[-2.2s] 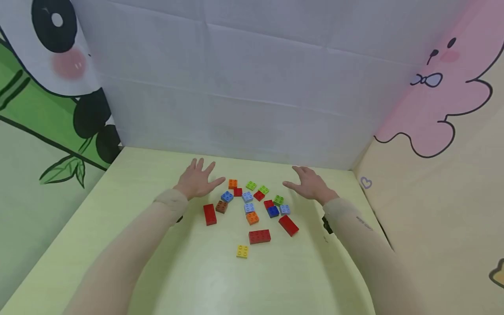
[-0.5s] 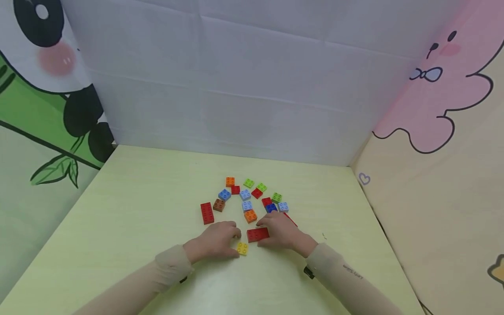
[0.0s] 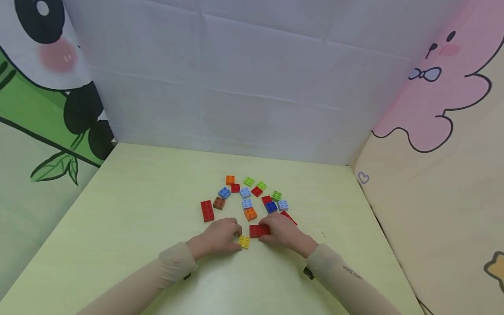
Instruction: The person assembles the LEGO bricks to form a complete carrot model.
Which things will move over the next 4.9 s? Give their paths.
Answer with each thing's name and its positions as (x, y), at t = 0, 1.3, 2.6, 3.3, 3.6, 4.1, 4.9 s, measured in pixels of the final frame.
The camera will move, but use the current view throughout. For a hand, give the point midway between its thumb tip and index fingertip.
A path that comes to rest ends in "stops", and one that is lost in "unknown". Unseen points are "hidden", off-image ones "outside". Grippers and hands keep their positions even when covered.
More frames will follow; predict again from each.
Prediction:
long red LEGO brick: (260, 231) (254, 233) stops
right hand: (251, 232) (246, 235) (239, 237) stops

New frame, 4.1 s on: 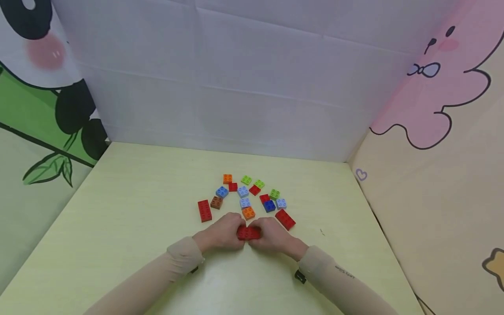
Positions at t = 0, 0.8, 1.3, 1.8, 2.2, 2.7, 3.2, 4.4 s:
right hand: (241, 236) (240, 237) (239, 237) (239, 237) (239, 236) (239, 235) (244, 234) (275, 218)

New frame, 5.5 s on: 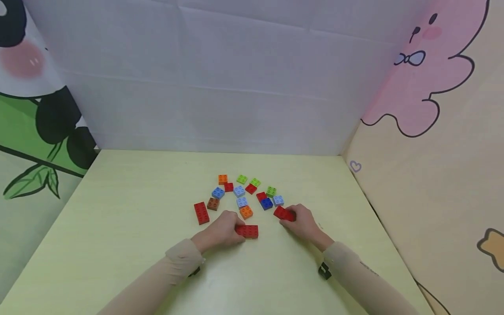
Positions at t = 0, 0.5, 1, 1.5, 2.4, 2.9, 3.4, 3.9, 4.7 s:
long red LEGO brick: (285, 214) (284, 215) (281, 216) (275, 219) (266, 227) (262, 227) stops
right hand: (275, 215) (274, 215) (271, 216) (264, 220) (255, 229) (252, 229) (248, 228) stops

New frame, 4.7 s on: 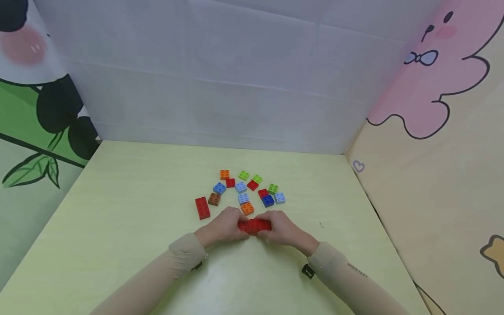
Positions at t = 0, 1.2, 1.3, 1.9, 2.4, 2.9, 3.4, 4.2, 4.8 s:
long red LEGO brick: (202, 207) (202, 207) (202, 207) (202, 207) (202, 207) (202, 207) (202, 207) (204, 213) (202, 218)
left hand: (243, 229) (244, 231) (244, 231) (244, 232) (245, 232) (244, 233) (244, 232) (203, 213) (197, 218)

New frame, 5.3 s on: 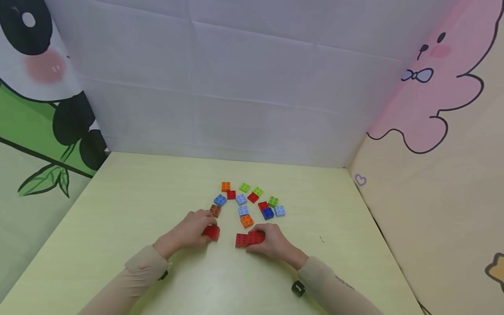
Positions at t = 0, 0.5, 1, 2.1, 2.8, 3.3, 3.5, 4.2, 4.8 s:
long red LEGO brick: (210, 232) (218, 230) (226, 231) (233, 234) (236, 236) stops
left hand: (208, 233) (215, 232) (225, 233) (233, 235) (236, 237) stops

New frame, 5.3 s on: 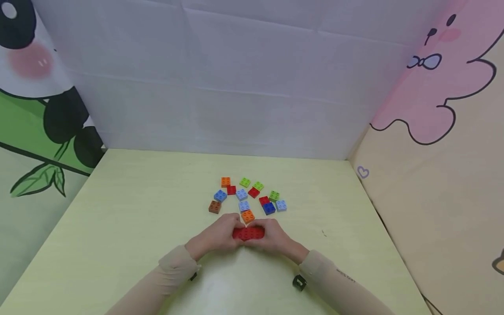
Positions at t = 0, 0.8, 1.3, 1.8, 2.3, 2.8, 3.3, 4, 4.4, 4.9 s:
orange square LEGO brick: (247, 216) (247, 216) (247, 216) (247, 216) (248, 215) (252, 214) (261, 214) (266, 219) (265, 223) (265, 225)
right hand: (237, 234) (237, 234) (240, 223) (243, 216) (240, 217) (244, 215) (253, 213) (257, 221) (257, 224) (257, 225)

